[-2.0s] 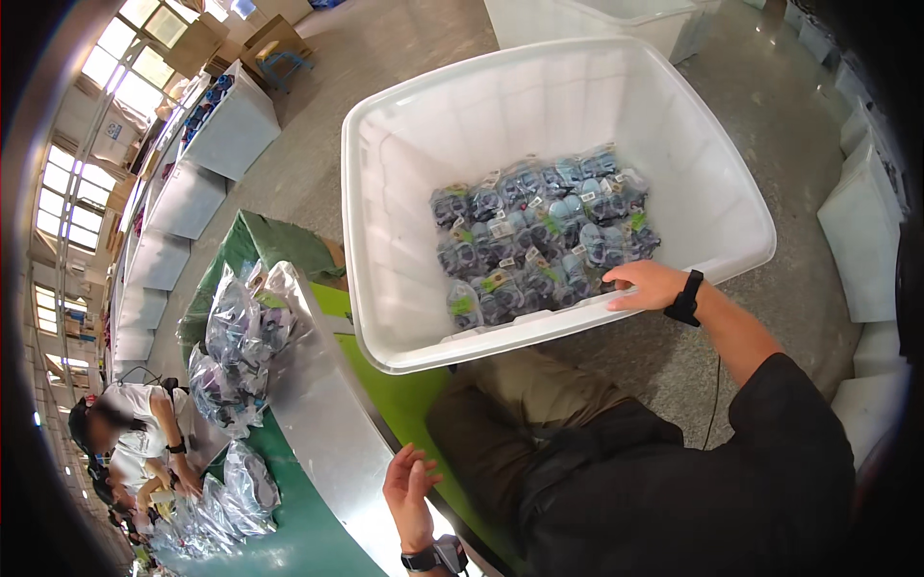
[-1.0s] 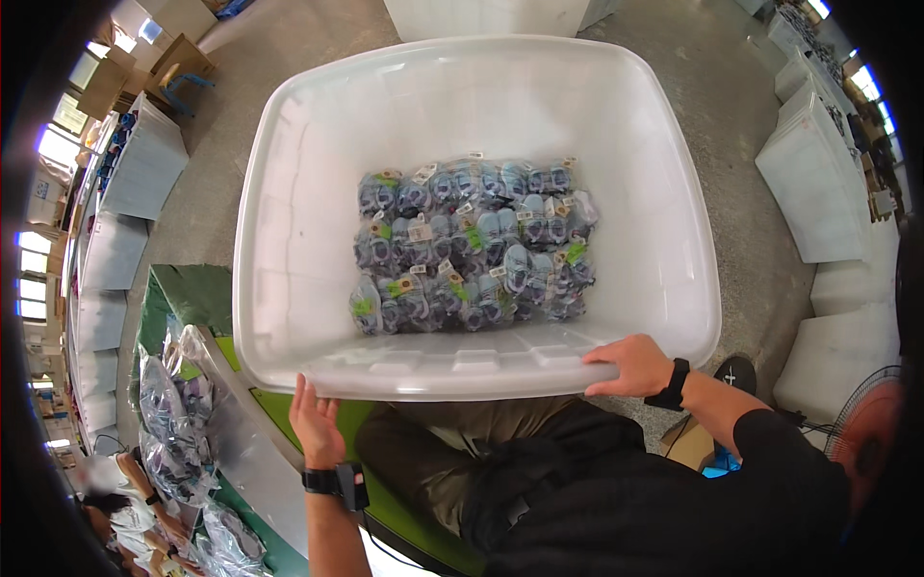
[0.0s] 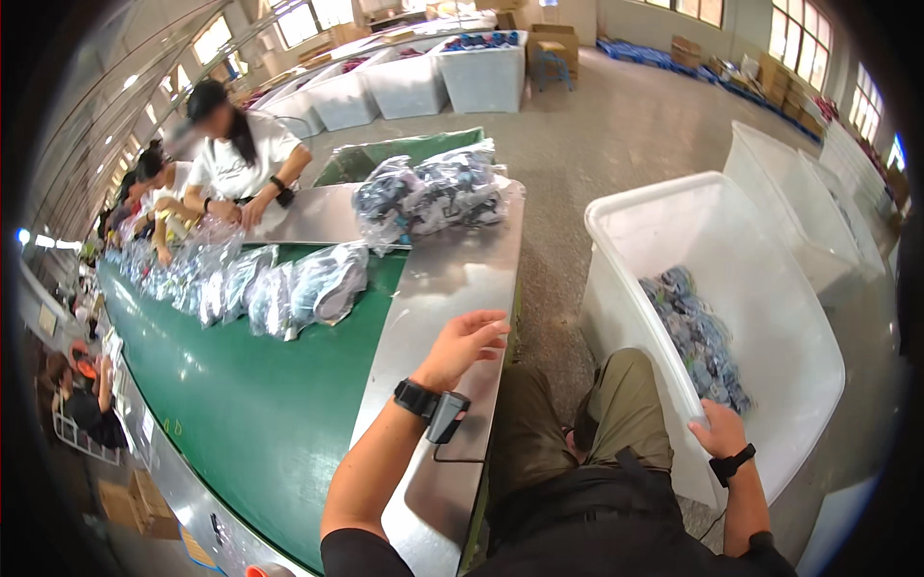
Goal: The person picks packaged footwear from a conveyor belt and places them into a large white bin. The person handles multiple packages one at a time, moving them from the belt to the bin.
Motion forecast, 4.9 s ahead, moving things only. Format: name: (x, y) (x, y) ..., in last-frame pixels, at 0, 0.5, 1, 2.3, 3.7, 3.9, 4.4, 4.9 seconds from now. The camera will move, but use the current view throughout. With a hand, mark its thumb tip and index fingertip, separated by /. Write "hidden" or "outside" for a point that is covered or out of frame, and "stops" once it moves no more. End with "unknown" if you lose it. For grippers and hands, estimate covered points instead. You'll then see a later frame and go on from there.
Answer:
large white plastic bin: (710, 329) (691, 346) stops
bagged blue-gray sandals: (326, 284) (326, 284) (326, 284) (321, 312) (586, 323) (696, 308) (693, 412) (694, 289)
left hand: (497, 326)/(502, 319) (414, 356)/(416, 346) (402, 362)/(403, 353) (319, 341)/(300, 326) (504, 401)/(501, 372) (469, 396)/(466, 375) (446, 399)/(445, 389) (446, 397)/(446, 388)
right hand: (690, 425)/(701, 409) (654, 256)/(602, 251) (442, 241)/(419, 253) (506, 325)/(504, 330) (639, 354)/(647, 306) (715, 337)/(726, 300) (713, 417)/(714, 394) (713, 321)/(719, 298)

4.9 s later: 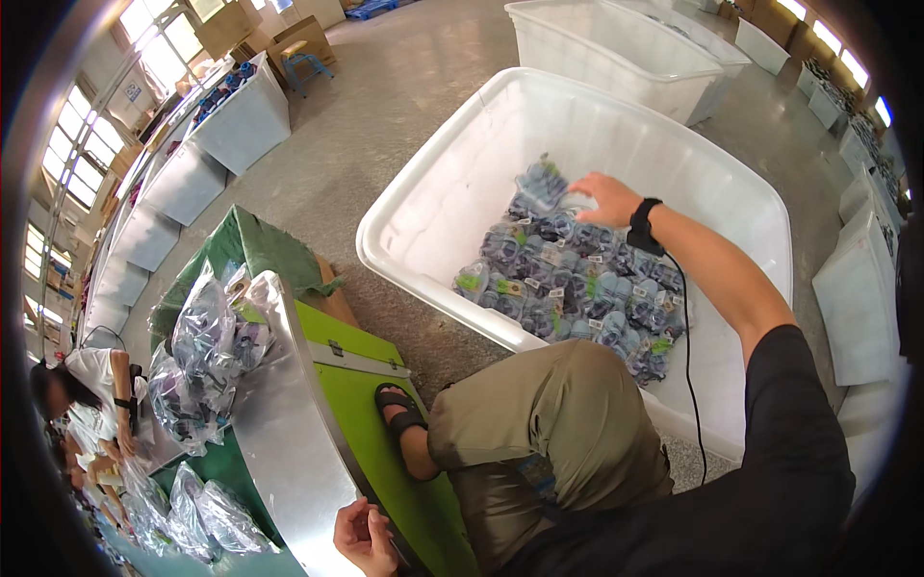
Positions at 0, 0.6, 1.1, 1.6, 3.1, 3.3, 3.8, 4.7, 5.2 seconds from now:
bagged blue-gray sandals: (234, 519) (234, 519) (259, 487) (281, 484) (329, 529) (366, 532) (372, 528) (576, 281) (567, 278)
left hand: (372, 511)/(366, 501) (316, 517)/(304, 507) (257, 503)/(263, 506) (269, 504)/(267, 499) outside/(302, 546) outside/(336, 548) (348, 570)/(353, 538) (339, 541)/(332, 525) (330, 544)/(322, 533)
right hand: (579, 222)/(570, 193) (496, 414)/(480, 423) (506, 366)/(485, 379) (419, 445)/(409, 448) (381, 499)/(383, 494) (381, 517)/(382, 504) (384, 553)/(358, 517) (599, 323)/(595, 277) (592, 294)/(574, 265)

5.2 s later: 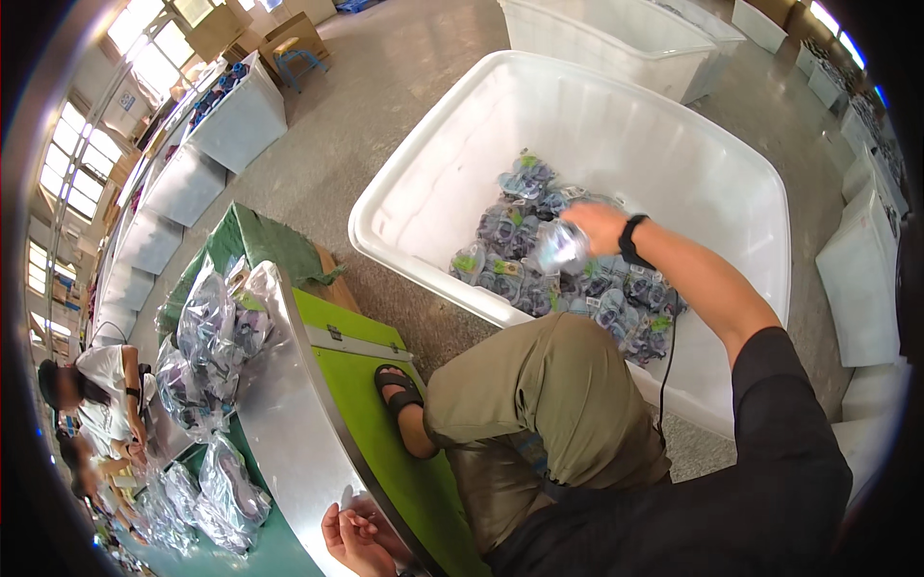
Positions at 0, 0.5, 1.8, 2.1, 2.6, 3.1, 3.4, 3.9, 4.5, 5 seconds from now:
bagged blue-gray sandals: (560, 245) (509, 221) (509, 221) (509, 221) (509, 221) (509, 221) (509, 221) (509, 221) hidden hidden
bagged blue-gray sandals: (234, 488) (234, 488) (252, 463) (281, 499) (309, 497) (413, 454) (473, 288) (576, 281) (514, 228) hidden
left hand: (342, 516)/(333, 504) (346, 518)/(338, 505) (266, 494)/(248, 494) (305, 536)/(269, 535) (298, 530)/(277, 521) (351, 482)/(373, 444) (382, 487)/(371, 448) (350, 534)/(340, 522) (343, 538)/(335, 527) (343, 526)/(337, 520)
right hand: (585, 250)/(566, 224) (559, 255)/(545, 229) (579, 308)/(545, 300) (572, 315)/(540, 307) (490, 426)/(465, 407) (403, 501)/(367, 493) (533, 302)/(508, 261) (595, 284)/(589, 259) (538, 249)/(521, 220) (562, 253)/(554, 225)

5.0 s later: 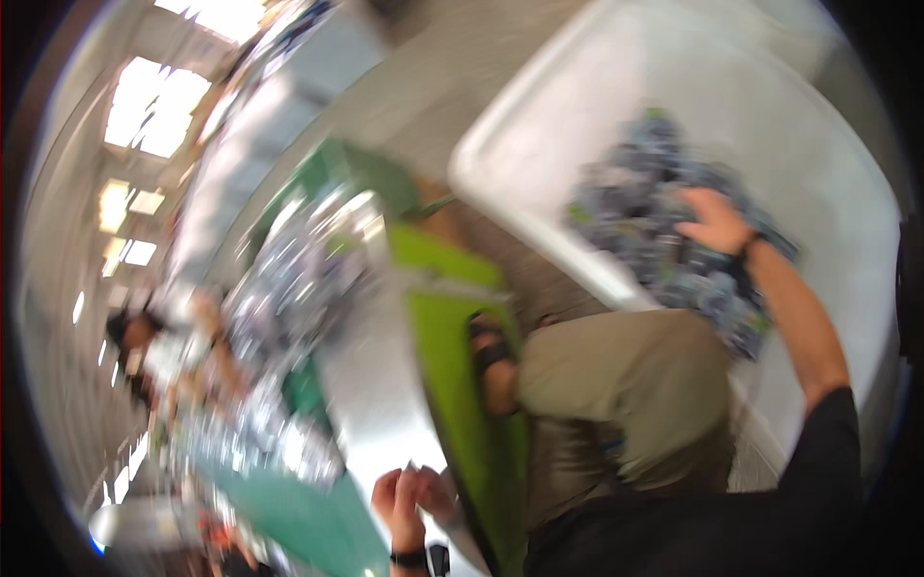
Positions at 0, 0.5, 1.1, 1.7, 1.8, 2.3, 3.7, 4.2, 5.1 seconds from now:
bagged blue-gray sandals: (310, 447) (328, 434) (378, 471) (441, 443) (493, 431) (672, 212) hidden hidden hidden
bagged blue-gray sandals: hidden (276, 413) (276, 413) (276, 413) (276, 413) (276, 413) (276, 413) (309, 385) (359, 447)
left hand: (402, 475)/(397, 466) (312, 444)/(311, 451) (379, 515)/(353, 505) (412, 473)/(397, 426) (433, 469)/(423, 413) (392, 450)/(376, 425) (356, 438)/(342, 428) (295, 407)/(298, 415) (348, 460)/(322, 454)
right hand: (688, 229)/(684, 196) (731, 243)/(717, 203) (623, 360)/(570, 315) (483, 506)/(437, 498) (479, 495)/(448, 484) (701, 243)/(698, 200) (733, 262)/(727, 230) (749, 259)/(744, 231) (706, 253)/(688, 213)

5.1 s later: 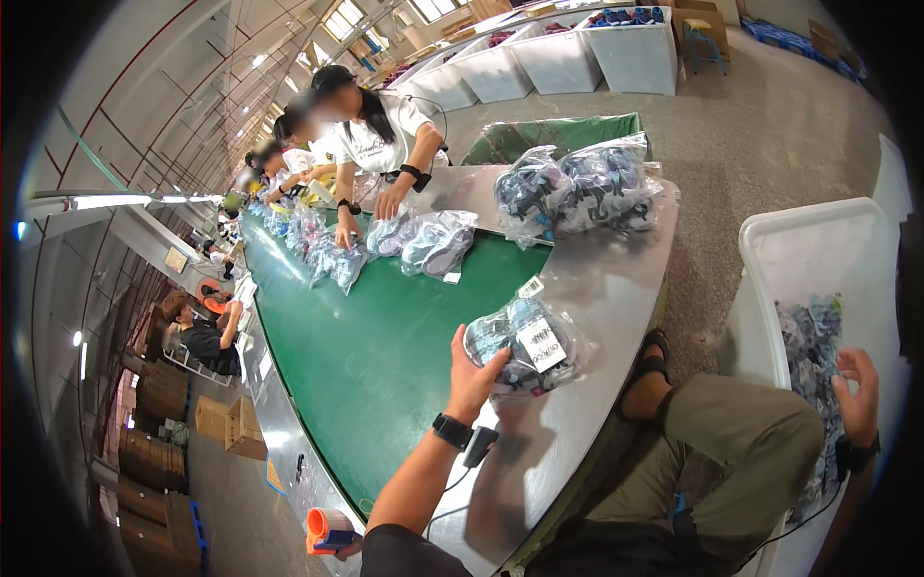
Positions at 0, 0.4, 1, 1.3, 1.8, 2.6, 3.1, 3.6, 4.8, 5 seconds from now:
bagged blue-gray sandals: (523, 346) (652, 358) (829, 358) (829, 412) (799, 391) hidden hidden hidden hidden hidden
bagged blue-gray sandals: (437, 242) (437, 242) (437, 242) (437, 242) (437, 242) (437, 242) (462, 253) (463, 275) (735, 391) (777, 396)
left hand: (494, 349)/(463, 327) (592, 359)/(576, 329) (648, 389)/(647, 358) (555, 386)/(554, 376) (547, 388)/(547, 385) (545, 353)/(543, 343) (440, 258)/(423, 253) (455, 316)/(448, 301) (665, 386)/(661, 349) (706, 399)/(704, 361)
right hand: (841, 384)/(847, 354) (772, 427)/(783, 376) (814, 397)/(833, 364) (815, 438)/(831, 416) (784, 424)/(796, 402) (818, 447)/(830, 426) (821, 453)/(831, 436) (815, 440)/(828, 426) (708, 441)/(720, 398) (756, 423)/(767, 390)

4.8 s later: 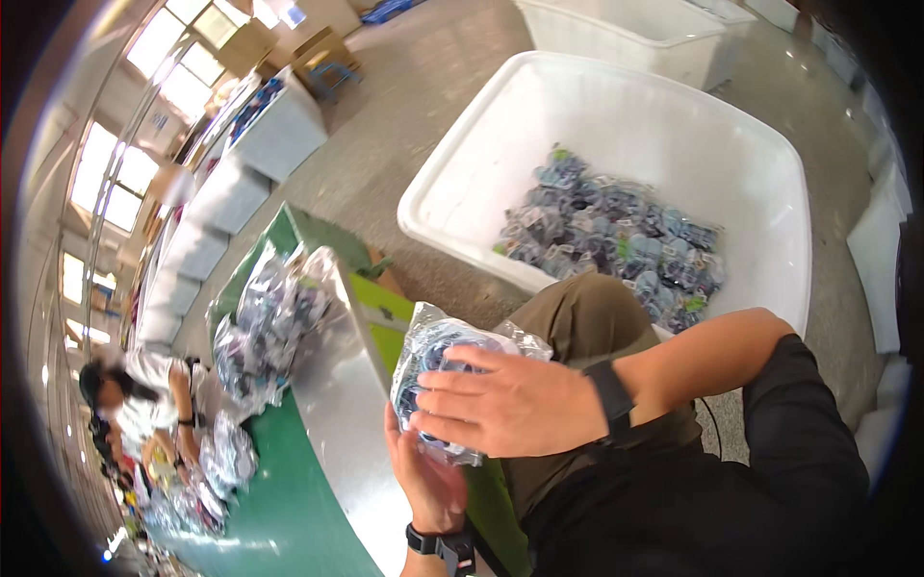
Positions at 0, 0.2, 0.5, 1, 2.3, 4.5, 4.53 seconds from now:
bagged blue-gray sandals: (455, 378) (504, 333) (592, 217) (606, 233) hidden hidden hidden
left hand: (408, 425)/(395, 394) (439, 408)/(426, 371) (418, 448)/(412, 430) (399, 483)/(393, 471) (420, 463)/(420, 447) stops
right hand: (469, 436)/(427, 412) (506, 373)/(479, 349) (627, 248)/(618, 213) (632, 249)/(621, 220) (625, 214)/(605, 197) (636, 220)/(619, 200) (636, 220)/(619, 201)

